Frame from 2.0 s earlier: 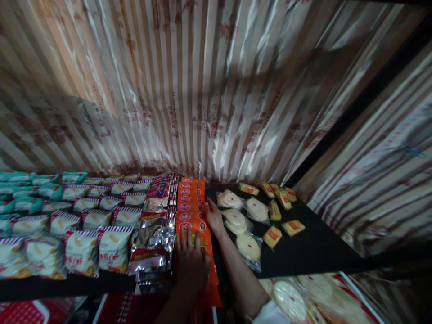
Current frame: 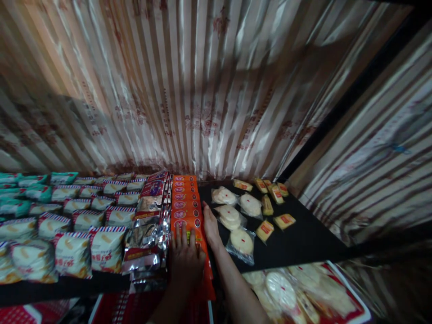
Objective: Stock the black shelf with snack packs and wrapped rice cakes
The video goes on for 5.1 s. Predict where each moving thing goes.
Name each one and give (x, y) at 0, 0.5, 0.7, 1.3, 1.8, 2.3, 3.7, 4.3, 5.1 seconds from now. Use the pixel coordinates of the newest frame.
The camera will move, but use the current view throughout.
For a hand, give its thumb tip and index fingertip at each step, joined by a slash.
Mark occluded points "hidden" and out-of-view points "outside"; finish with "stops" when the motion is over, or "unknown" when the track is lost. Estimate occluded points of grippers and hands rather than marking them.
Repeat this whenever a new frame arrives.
wrapped round rice cake: (242, 242) (242, 242) (242, 242) (242, 242) (242, 242) (242, 242) hidden (241, 254) outside
left hand: (200, 247)/(194, 229) (199, 246)/(194, 229) (198, 247)/(193, 229) (199, 247)/(192, 230) (198, 247)/(193, 230) (198, 248)/(192, 229) outside outside outside
right hand: (207, 205)/(203, 202) (204, 202)/(198, 199) (202, 202)/(198, 199) (187, 218)/(179, 213) (194, 209)/(188, 205) (209, 205)/(200, 203) unknown

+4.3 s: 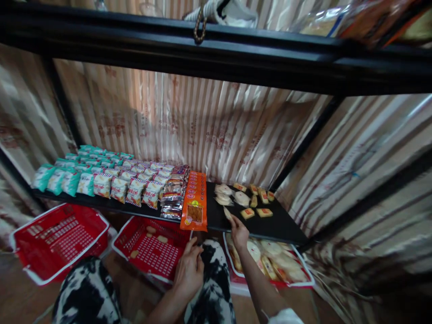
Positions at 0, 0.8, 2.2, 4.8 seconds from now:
wrapped round rice cake: (228, 215) (229, 264) (262, 256) (238, 276)
left hand: (195, 260)/(205, 252) (215, 274)/(205, 258) (256, 255)/(249, 244) (231, 268)/(232, 261)
right hand: (231, 218)/(229, 216) (238, 260)/(239, 260) (271, 258)/(270, 256) (248, 297)/(244, 295)

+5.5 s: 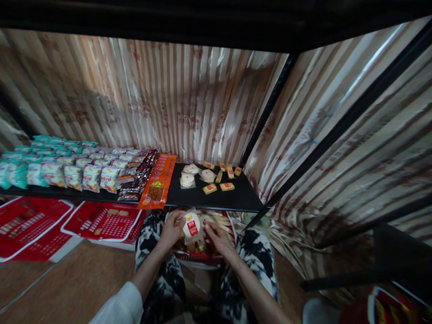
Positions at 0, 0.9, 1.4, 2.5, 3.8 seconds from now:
wrapped round rice cake: (191, 225) (192, 186) (183, 161) (183, 158) (182, 158)
left hand: (186, 219)/(186, 215) (187, 185)/(185, 182) unknown
right hand: (205, 225)/(201, 226) (196, 185)/(197, 192) (187, 162)/(187, 166) (187, 160)/(187, 162) (191, 176)/(187, 175)

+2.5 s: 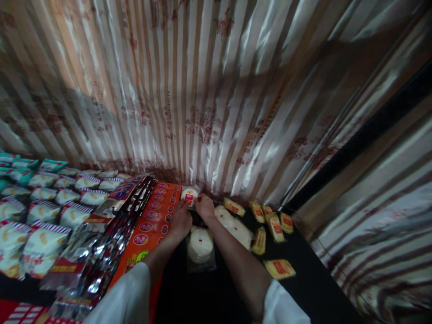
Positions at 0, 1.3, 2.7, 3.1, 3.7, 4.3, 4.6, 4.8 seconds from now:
wrapped round rice cake: (200, 241) (196, 243) (196, 238) (191, 222) (187, 204) stops
left hand: (185, 212)/(190, 202) (186, 242)/(188, 233) (186, 243)/(187, 237) (179, 234)/(177, 221) (184, 229)/(187, 213) stops
right hand: (195, 198)/(196, 199) (205, 243)/(197, 236) (207, 242)/(207, 237) (199, 224)/(197, 225) (196, 208)/(194, 205) (197, 209)/(198, 202) (196, 209)/(193, 203) (196, 210)/(193, 202)

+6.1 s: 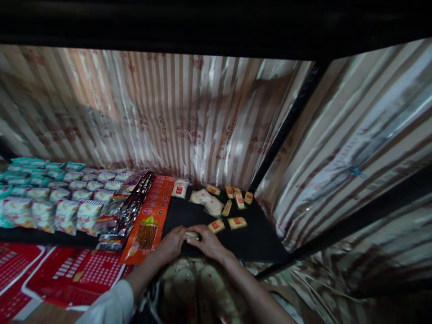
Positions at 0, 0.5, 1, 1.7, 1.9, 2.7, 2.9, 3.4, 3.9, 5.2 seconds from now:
wrapped round rice cake: (190, 236) (185, 221) (181, 206) (178, 195) stops
wrapped round rice cake: (209, 201) (209, 201) (209, 201) (209, 201) (209, 201) (208, 196) (206, 196) (200, 200) (194, 215) (179, 211)
left hand: (184, 235)/(190, 232) (178, 215)/(177, 209) (176, 211)/(177, 202) (177, 206)/(179, 197) (177, 205)/(180, 197) (184, 210)/(187, 205) (186, 214)/(190, 208) (188, 216)/(189, 207) (189, 224)/(190, 224) (173, 226)/(177, 215)
right hand: (189, 239)/(187, 232) (191, 222)/(191, 225) (187, 205)/(185, 207) (183, 195)/(182, 194) (184, 195)/(184, 193) (204, 198)/(206, 191) (207, 197)/(206, 193) (204, 199)/(202, 201) (198, 214)/(200, 218) (184, 209)/(183, 210)

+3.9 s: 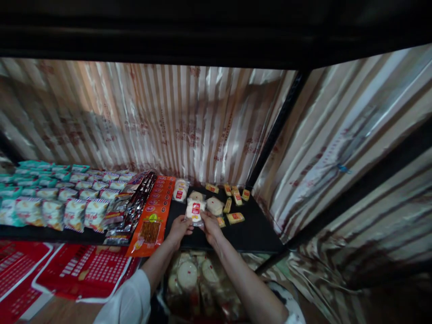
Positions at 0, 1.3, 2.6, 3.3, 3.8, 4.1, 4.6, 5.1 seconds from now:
wrapped round rice cake: (195, 211) (181, 208) (179, 199) stops
wrapped round rice cake: (196, 196) (196, 196) (197, 196) (197, 205) (195, 221) (190, 221) (186, 221) (180, 209)
left hand: (190, 219)/(191, 219) (175, 221)/(179, 212) (176, 213)/(180, 205) (188, 210)/(185, 200) (190, 223)/(189, 222) (187, 226)/(187, 226) (186, 230)/(186, 231) (177, 225)/(179, 217)
right hand: (199, 210)/(200, 213) (186, 206)/(185, 207) (198, 202)/(195, 199) (205, 202)/(202, 202) (201, 210)/(200, 211) (197, 220)/(199, 219) (191, 224)/(192, 220) (185, 211)/(185, 208)

